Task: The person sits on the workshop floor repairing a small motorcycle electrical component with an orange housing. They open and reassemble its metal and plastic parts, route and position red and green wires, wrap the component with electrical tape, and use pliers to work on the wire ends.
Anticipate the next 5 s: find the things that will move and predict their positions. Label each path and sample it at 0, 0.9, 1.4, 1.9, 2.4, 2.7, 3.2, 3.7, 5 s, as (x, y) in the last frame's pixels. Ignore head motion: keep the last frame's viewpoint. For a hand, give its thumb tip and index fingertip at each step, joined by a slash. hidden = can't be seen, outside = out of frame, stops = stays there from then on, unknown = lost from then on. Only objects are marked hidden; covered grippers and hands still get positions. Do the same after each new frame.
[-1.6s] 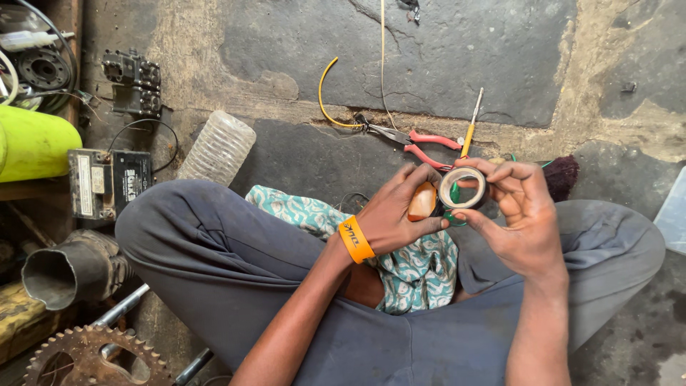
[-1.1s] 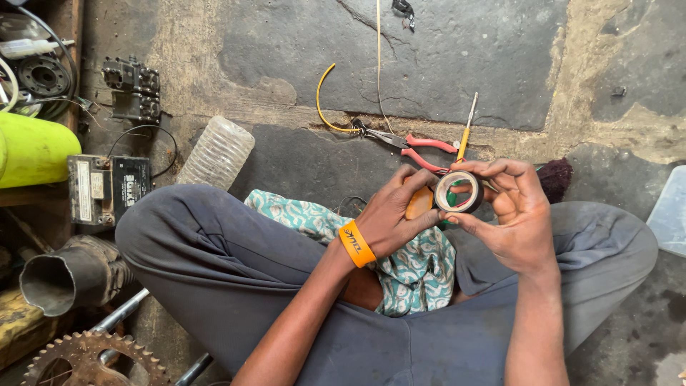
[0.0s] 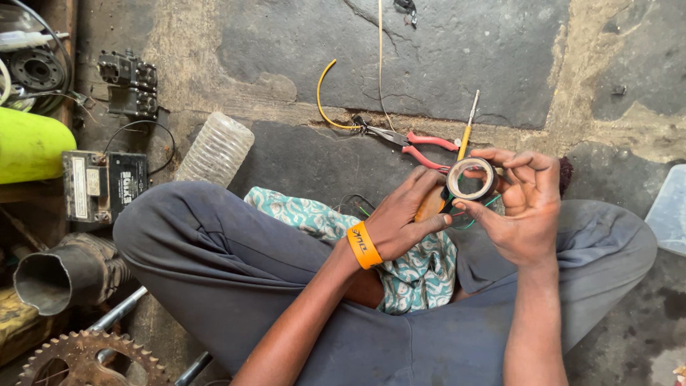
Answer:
orange indicator lamp with red and green wires: (434, 204) (434, 219) (425, 226) (414, 220) (419, 212) (411, 211) (420, 205) (411, 192) (393, 168)
roll of black electrical tape: (472, 179) (463, 182) (457, 191) (448, 191) (458, 183) (454, 189) (466, 183) (458, 181) hidden
left hand: (453, 221)/(451, 176) (448, 214)/(442, 210) (440, 219)/(449, 207) (424, 214)/(426, 207) (420, 209)/(434, 189) (407, 195)/(427, 188) (410, 186)/(439, 179) (428, 218)/(428, 190) (410, 195)/(392, 150)
right hand: (460, 204)/(509, 163) (446, 205)/(476, 157) (439, 213)/(441, 180) (433, 207)/(434, 178) (433, 195)/(446, 170) (443, 196)/(441, 172) (457, 186)/(453, 162) (451, 199)/(444, 165) (423, 203)/(424, 172)

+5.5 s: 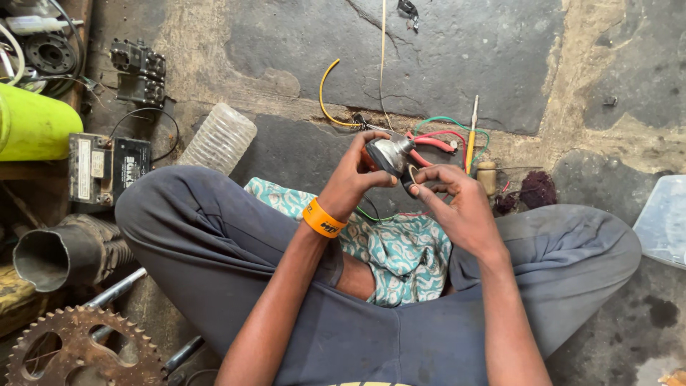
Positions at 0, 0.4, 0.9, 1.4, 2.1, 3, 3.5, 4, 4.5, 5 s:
orange indicator lamp with red and green wires: (387, 157) (389, 152) (385, 149) (386, 149) (390, 155) (402, 165) (396, 154) (410, 160) (392, 164) (389, 154)
roll of black electrical tape: (411, 180) (410, 181) (408, 181) (411, 185) (425, 182) (422, 169) (415, 177) (424, 191) (411, 193) (403, 182)
left hand: (391, 181)/(387, 138) (396, 179)/(391, 128) (395, 177)/(391, 125) (394, 172)/(393, 125) (400, 160)/(403, 129) (420, 189)/(400, 147) (389, 175)/(399, 121) (401, 181)/(415, 127) (414, 164)/(410, 143) (397, 162)/(394, 136)
right hand: (415, 190)/(417, 178) (413, 190)/(414, 178) (410, 201)/(408, 184) (417, 205)/(413, 186) (433, 196)/(428, 177) (438, 178)/(432, 164) (438, 177)/(421, 170) (450, 168)/(423, 169) (415, 182)/(403, 180) (409, 191)/(404, 188)

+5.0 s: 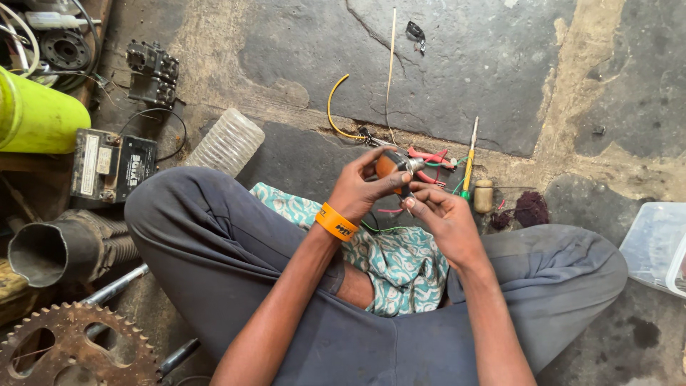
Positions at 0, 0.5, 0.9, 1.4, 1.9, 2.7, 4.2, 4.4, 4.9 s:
roll of black electrical tape: (405, 195) (408, 192) (407, 192) (416, 197) (424, 194) (421, 194) (411, 190) stops
left hand: (402, 175)/(399, 151) (393, 170)/(390, 142) (394, 169)/(386, 137) (401, 189)/(395, 130) (390, 172)/(392, 124) (392, 188)/(408, 144) (390, 164)/(392, 147) (395, 170)/(394, 145) (395, 166)/(398, 149)
right hand: (411, 205)/(405, 201) (418, 205)/(411, 208) (410, 211)/(409, 213) (419, 220)/(418, 211) (419, 218)/(427, 182) (409, 219)/(424, 165) (442, 190)/(487, 137) (402, 204)/(431, 155) (416, 193)/(415, 171)

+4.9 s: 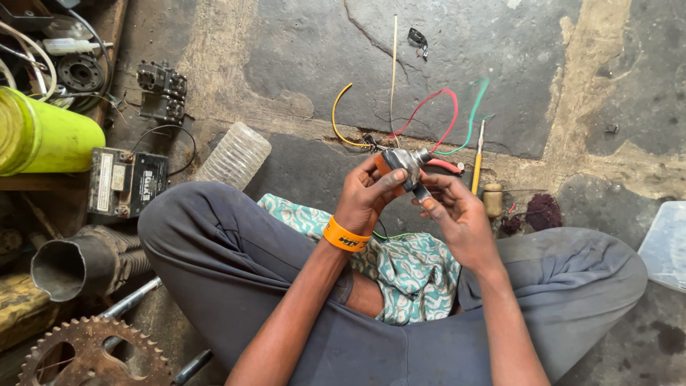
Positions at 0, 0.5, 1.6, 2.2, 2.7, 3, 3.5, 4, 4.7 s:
left hand: (401, 175)/(405, 157) (404, 176)/(400, 153) (422, 192)/(408, 140) (415, 182)/(398, 132) (411, 185)/(401, 140) (393, 165)/(389, 150) (411, 176)/(397, 149) (413, 179)/(405, 153) (406, 163)/(404, 152)
right hand: (425, 201)/(422, 178) (419, 203)/(430, 172) (419, 205)/(427, 175) (432, 206)/(429, 204) (436, 209)/(430, 199) (427, 212)/(426, 210) (433, 209)/(434, 208) (438, 202)/(431, 196) (439, 198)/(436, 201)

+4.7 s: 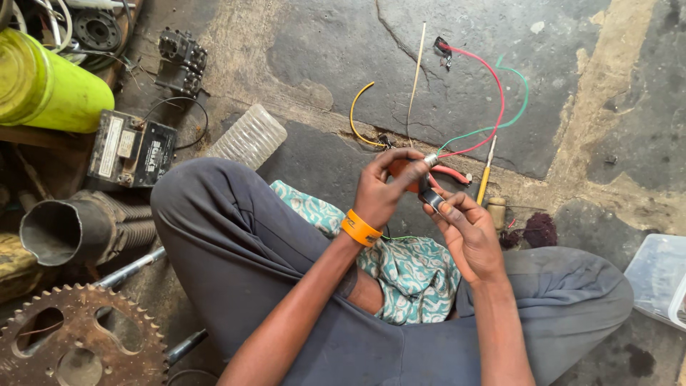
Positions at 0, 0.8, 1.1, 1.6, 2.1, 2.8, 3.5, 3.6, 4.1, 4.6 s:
orange indicator lamp with red and green wires: (411, 173) (407, 168) (406, 172) (381, 185) (378, 165) (399, 175) (423, 182) (420, 183) stops
roll of black electrical tape: (432, 199) (434, 209) (430, 205) (400, 218) (338, 341) (408, 207) stops
left hand: (422, 168)/(421, 157) (419, 189)/(418, 152) (403, 194)/(413, 147) (382, 154)/(386, 167) (375, 132)/(380, 143) (391, 146)/(396, 157) (425, 152)/(426, 179) (426, 153)/(428, 178) (403, 144)/(420, 164) (414, 148)/(426, 165)
right hand: (448, 206)/(445, 208) (436, 229)/(445, 197) (424, 226)/(435, 184) (383, 230)/(396, 200) (354, 335)/(356, 316) (408, 210)/(421, 186) (420, 205)/(429, 176) (417, 206)/(429, 175) (438, 198)/(441, 181) (419, 207)/(437, 169)

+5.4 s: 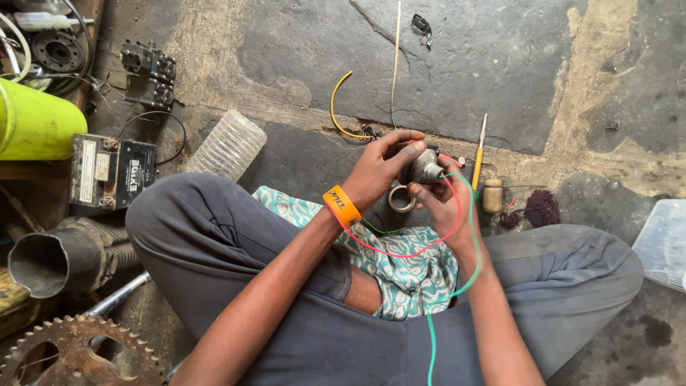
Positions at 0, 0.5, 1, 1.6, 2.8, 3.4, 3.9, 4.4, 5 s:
orange indicator lamp with red and green wires: (422, 166) (422, 164) (419, 170) (417, 177) (404, 164) (412, 178) (401, 173) (402, 176) (389, 163)
left hand: (419, 148)/(425, 141) (410, 156)/(421, 141) (414, 158)/(423, 143) (413, 161)/(427, 157) (398, 142)/(410, 149) (413, 140)/(422, 160) (399, 147)/(407, 165) (399, 147)/(404, 155) (381, 136)/(392, 147)
right hand: (412, 186)/(426, 155) (410, 186)/(421, 161) (406, 190)/(419, 170) (400, 195)/(415, 169) (443, 173)/(493, 143) (436, 174)/(426, 164) (412, 178)/(403, 172) (409, 160)/(402, 158) (400, 173)/(401, 150)

